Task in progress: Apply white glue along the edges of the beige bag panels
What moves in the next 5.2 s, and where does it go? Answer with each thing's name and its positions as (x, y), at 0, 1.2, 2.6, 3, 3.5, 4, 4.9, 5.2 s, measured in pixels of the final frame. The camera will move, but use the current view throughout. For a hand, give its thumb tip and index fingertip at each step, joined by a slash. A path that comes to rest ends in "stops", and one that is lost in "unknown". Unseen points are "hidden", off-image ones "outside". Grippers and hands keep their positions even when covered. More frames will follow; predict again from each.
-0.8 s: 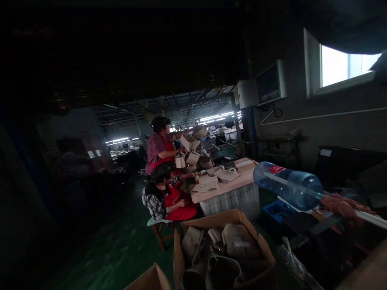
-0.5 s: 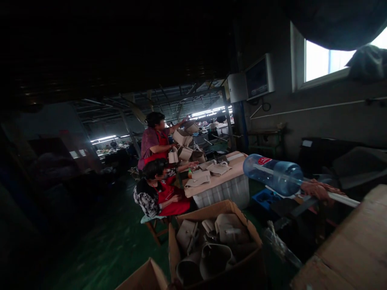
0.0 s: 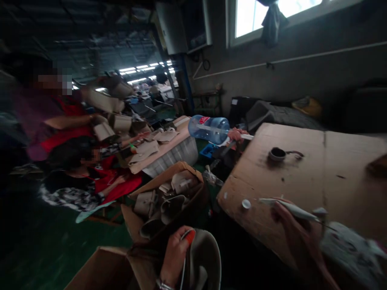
beige bag: (203, 262) (242, 269) (241, 270) (243, 270) (244, 271) (243, 275) stops
left hand: (198, 234)/(197, 241) (240, 236)/(238, 238) (239, 235)/(237, 237) (241, 235)/(239, 236) stops

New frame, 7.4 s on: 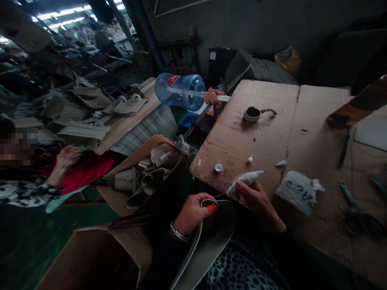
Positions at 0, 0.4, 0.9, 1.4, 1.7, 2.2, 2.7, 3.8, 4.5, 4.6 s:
white glue tube: (246, 180) (242, 183) (240, 182) (232, 178) (223, 177) (247, 170) (240, 176) (236, 177) (230, 180) (231, 185)
left hand: (219, 207)/(217, 206) (220, 210)/(217, 208) (223, 209)/(221, 210) (221, 209)/(219, 211) (222, 210)/(219, 211) (212, 201)/(211, 202) (211, 198)/(209, 197) (212, 201)/(210, 199) (208, 201)/(206, 199) (206, 201)/(204, 199)
right hand: (236, 182)/(234, 187) (231, 187)/(232, 193) (229, 189)/(233, 195) (223, 189)/(228, 194) (216, 187)/(222, 193) (233, 172)/(233, 176) (228, 176)/(227, 172) (225, 182)/(226, 188) (219, 185)/(221, 191) (220, 191)/(219, 193)

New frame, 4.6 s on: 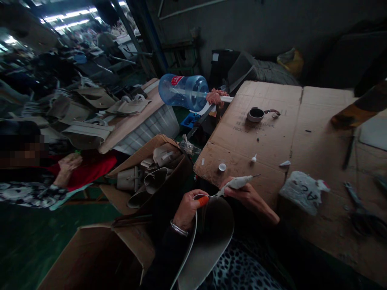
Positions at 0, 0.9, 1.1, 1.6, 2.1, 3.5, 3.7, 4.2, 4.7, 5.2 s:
beige bag: (210, 239) (198, 241) (188, 243) (162, 252) (161, 255) (150, 225) (155, 227) (164, 233) (157, 268) (165, 249)
white glue tube: (236, 183) (243, 213) (239, 210) (235, 211) (232, 212) (185, 222) (189, 220) (200, 211) (189, 211) (186, 195)
left hand: (211, 199)/(208, 197) (193, 198)/(190, 196) (179, 200)/(177, 198) (146, 211)/(147, 210) (144, 210)/(144, 210) (108, 223)/(106, 225) (112, 226)/(107, 228) (138, 247)/(127, 245) (131, 249)/(127, 231) (177, 208)/(181, 197)
right hand: (225, 189)/(224, 192) (223, 206)/(217, 197) (222, 203)/(216, 194) unknown

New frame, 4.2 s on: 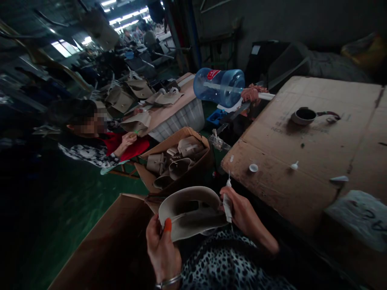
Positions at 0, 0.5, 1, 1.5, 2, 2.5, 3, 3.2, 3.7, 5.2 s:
beige bag: (192, 213) (186, 240) (191, 227) (189, 227) (199, 222) (231, 216) (234, 213) (236, 213) (240, 219) (233, 218)
white glue tube: (227, 203) (218, 200) (215, 185) (210, 183) (273, 195) (283, 182) (281, 179) (289, 177) (296, 173) (278, 183)
left hand: (170, 218)/(160, 214) (166, 217)/(163, 202) (204, 195)/(207, 186) (201, 188)/(202, 185) (217, 183)/(215, 179) (248, 183)/(246, 182) (252, 181)/(250, 181) (254, 182)/(251, 182) (259, 188)/(255, 187) (247, 185)/(245, 182)
right hand: (222, 206)/(219, 198) (210, 203)/(211, 198) (205, 186)/(209, 178) (200, 183)/(205, 177) (255, 187)/(252, 178) (267, 177)/(267, 173) (267, 175)/(265, 172) (272, 173)/(270, 172) (281, 172)/(276, 176) (266, 179)/(262, 174)

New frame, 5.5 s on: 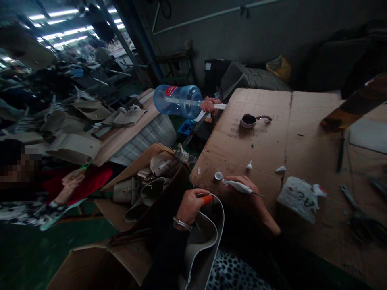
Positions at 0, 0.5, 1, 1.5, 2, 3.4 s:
beige bag: (204, 242) (205, 243) (205, 245) (206, 247) (204, 253) outside
white glue tube: (239, 186) (248, 178) (242, 185) (236, 184) (230, 179) (148, 259)
left hand: (213, 199)/(211, 196) (215, 202)/(214, 200) (216, 205)/(216, 202) (218, 206)/(218, 205) (215, 209)/(215, 208) (131, 258)/(134, 256)
right hand: (229, 187)/(226, 184) (236, 179)/(233, 182) (231, 190)/(231, 196) (227, 188)/(229, 195) (221, 185)/(225, 193) (144, 260)/(136, 260)

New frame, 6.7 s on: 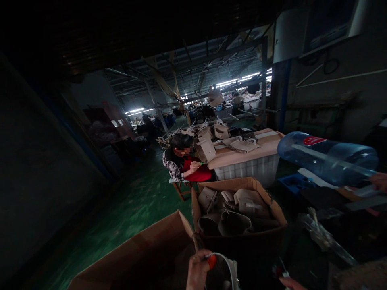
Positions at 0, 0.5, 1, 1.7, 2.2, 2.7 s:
beige bag: (221, 274) outside outside outside (212, 215) (203, 210)
left hand: (214, 260)/(213, 260) (217, 258)/(216, 257) (221, 261)/(220, 255) (222, 254)/(223, 252) (190, 193)/(191, 193) outside

